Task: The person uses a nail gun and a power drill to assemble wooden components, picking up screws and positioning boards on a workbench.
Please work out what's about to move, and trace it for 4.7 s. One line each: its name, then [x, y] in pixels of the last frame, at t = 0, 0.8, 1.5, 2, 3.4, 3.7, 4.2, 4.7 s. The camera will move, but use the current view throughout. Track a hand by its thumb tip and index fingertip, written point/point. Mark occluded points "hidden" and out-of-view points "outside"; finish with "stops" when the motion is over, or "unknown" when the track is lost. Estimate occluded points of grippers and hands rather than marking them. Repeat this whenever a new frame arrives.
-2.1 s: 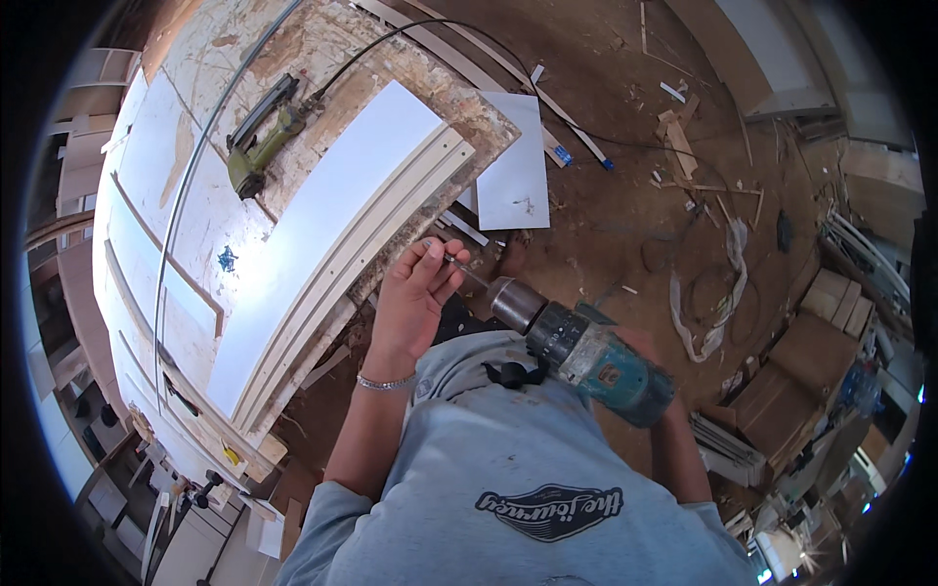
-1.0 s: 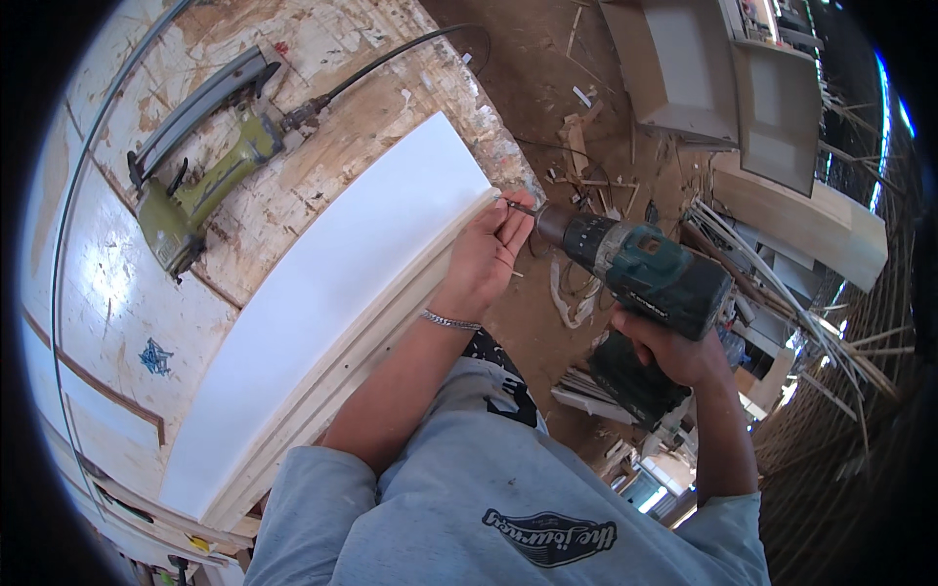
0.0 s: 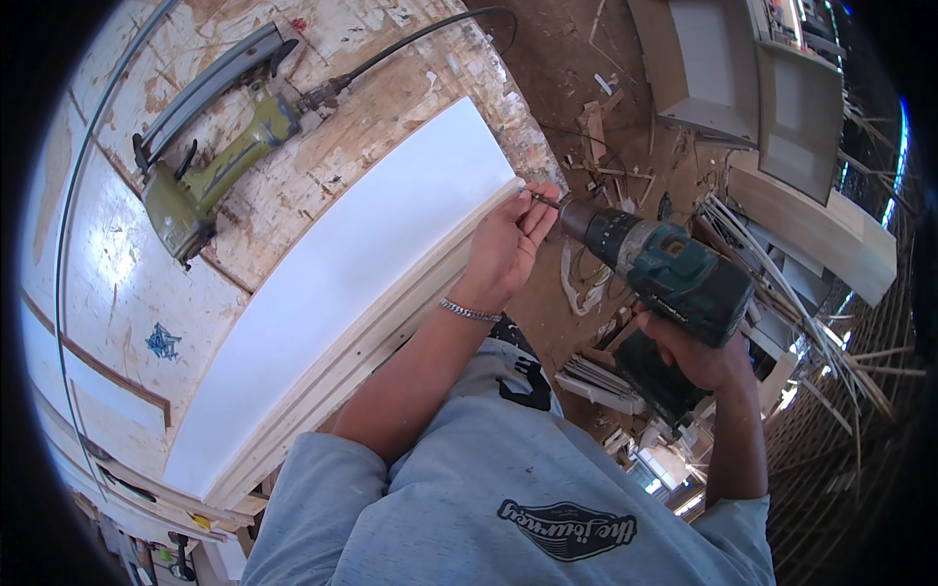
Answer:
teal cordless drill: [670, 272] [671, 271] [667, 273] [653, 263] [648, 234] stops
left hand: [526, 198]/[534, 186] [521, 195]/[539, 186] [518, 192]/[536, 186] [510, 225]/[524, 231] [502, 191]/[499, 187] stops
right hand: [643, 321]/[647, 302] [650, 319]/[650, 306] [641, 322]/[648, 298] [639, 310]/[648, 285] [645, 284]/[642, 258] [644, 285]/[643, 260] [642, 287]/[639, 260] [638, 282]/[635, 251]

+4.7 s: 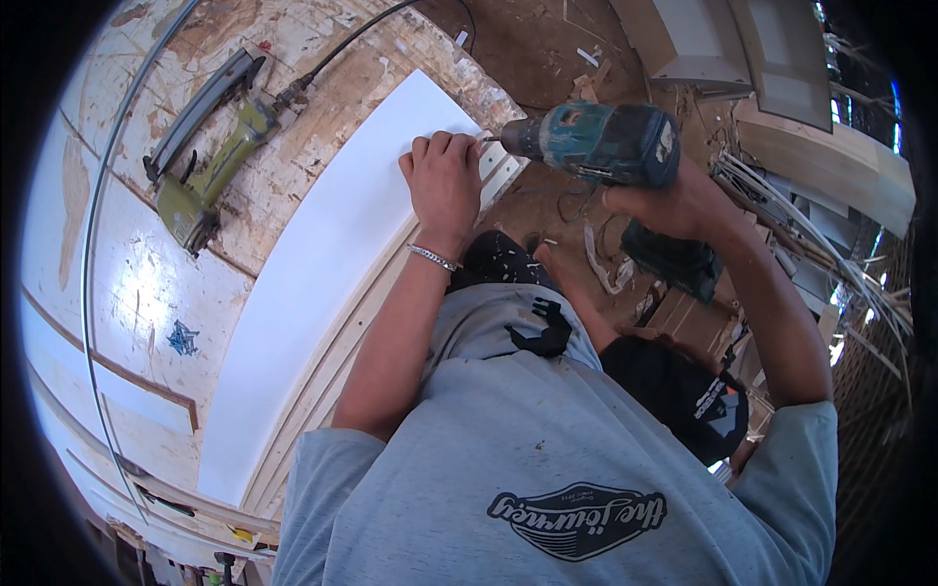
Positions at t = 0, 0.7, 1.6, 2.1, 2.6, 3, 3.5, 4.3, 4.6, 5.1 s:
teal cordless drill: [605, 145] [602, 146] [600, 144] [603, 141] [598, 140] [658, 149] [619, 270] [590, 265] [584, 254] [572, 265]
left hand: [475, 148]/[471, 146] [476, 149]/[472, 146] [475, 147]/[471, 145] [475, 147]/[473, 144] [474, 149]/[472, 145] [469, 147]/[466, 143] [468, 147]/[455, 142] [458, 147]/[449, 134] [461, 149]/[448, 135] [463, 151]/[454, 146]
right hand: [614, 195]/[607, 168] [614, 191]/[607, 158] [615, 191]/[608, 155] [619, 188]/[614, 153] [617, 183]/[609, 149] [667, 200]/[661, 174] [603, 290]/[602, 287] [579, 283]/[577, 284] [578, 275]/[578, 268] [564, 288]/[565, 286]

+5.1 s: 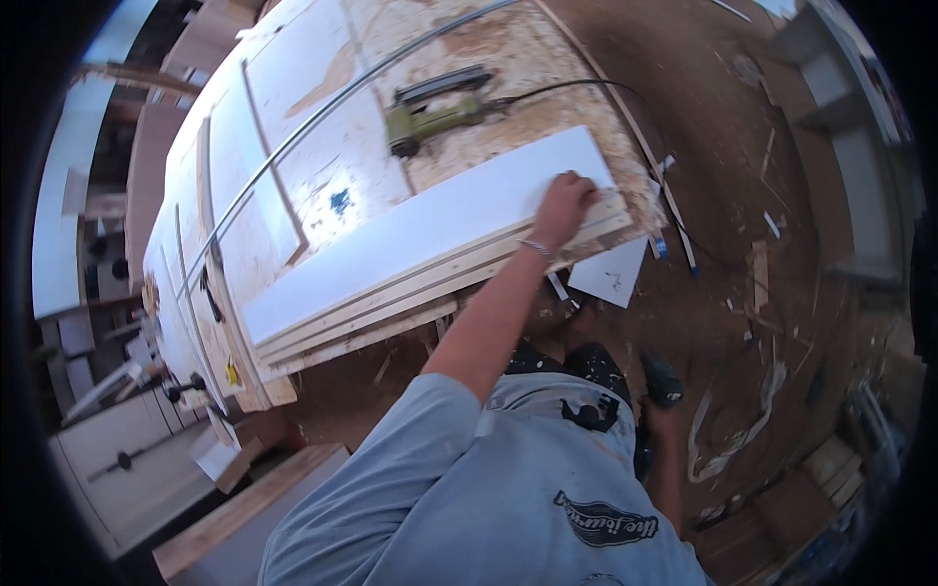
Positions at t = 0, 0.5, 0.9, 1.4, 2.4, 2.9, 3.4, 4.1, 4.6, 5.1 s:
teal cordless drill: [661, 384] [610, 390] [577, 403] [586, 416] [512, 384] [492, 333] [480, 301] [476, 297] [471, 293] [476, 289]
small blue screw: hidden hidden hidden hidden [475, 276] [484, 256] [482, 251] [488, 257] [486, 255] [474, 245]
left hand: [597, 196]/[593, 192] [353, 204]/[353, 194] [357, 198]/[354, 195] [435, 276]/[441, 267] [467, 265]/[488, 269] [478, 258]/[495, 256] [476, 254]/[493, 252] [479, 254]/[499, 256] [479, 253]/[496, 254] [464, 252]/[466, 247]
right hand: [641, 401]/[644, 401] [586, 409]/[597, 396] [552, 419]/[573, 397] [578, 438]/[585, 408] [489, 404]/[512, 375] [451, 360]/[488, 342] [440, 334]/[473, 313] [437, 326]/[474, 305] [434, 324]/[468, 300] [439, 327]/[471, 297]

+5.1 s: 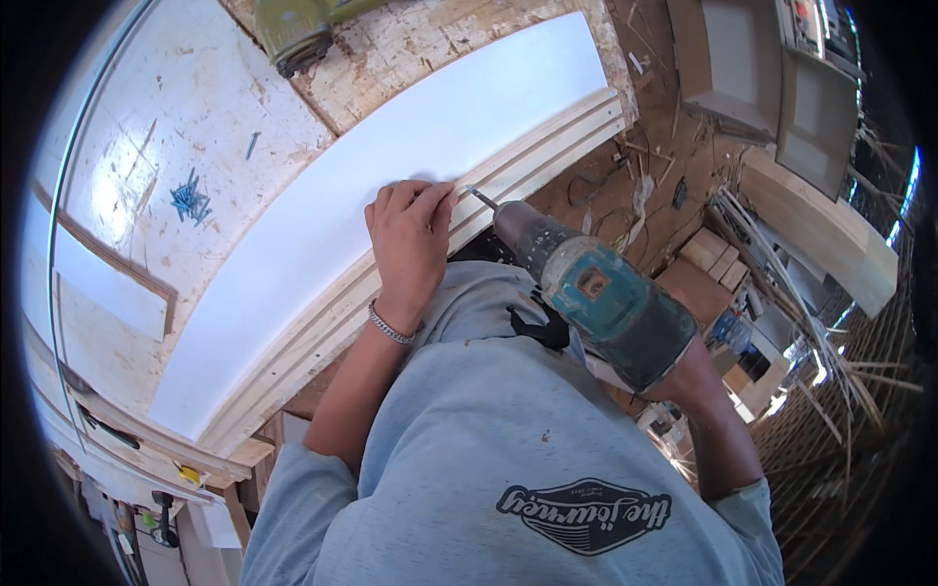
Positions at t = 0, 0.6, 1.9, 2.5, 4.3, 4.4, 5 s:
teal cordless drill: [604, 297] [592, 288] [577, 281] [577, 282] [544, 310] [546, 309] [546, 283]
left hand: [450, 199]/[449, 190] [450, 197]/[446, 190] [451, 197]/[447, 191] [450, 196]/[448, 189] [445, 192]/[434, 182] [442, 196]/[432, 184] [437, 195]/[425, 183]
right hand: [596, 363]/[595, 306] [589, 353]/[600, 302] [579, 341]/[582, 285] [585, 337]/[582, 282] [529, 342]/[531, 338] [530, 340]/[531, 336] [539, 301]/[539, 296]

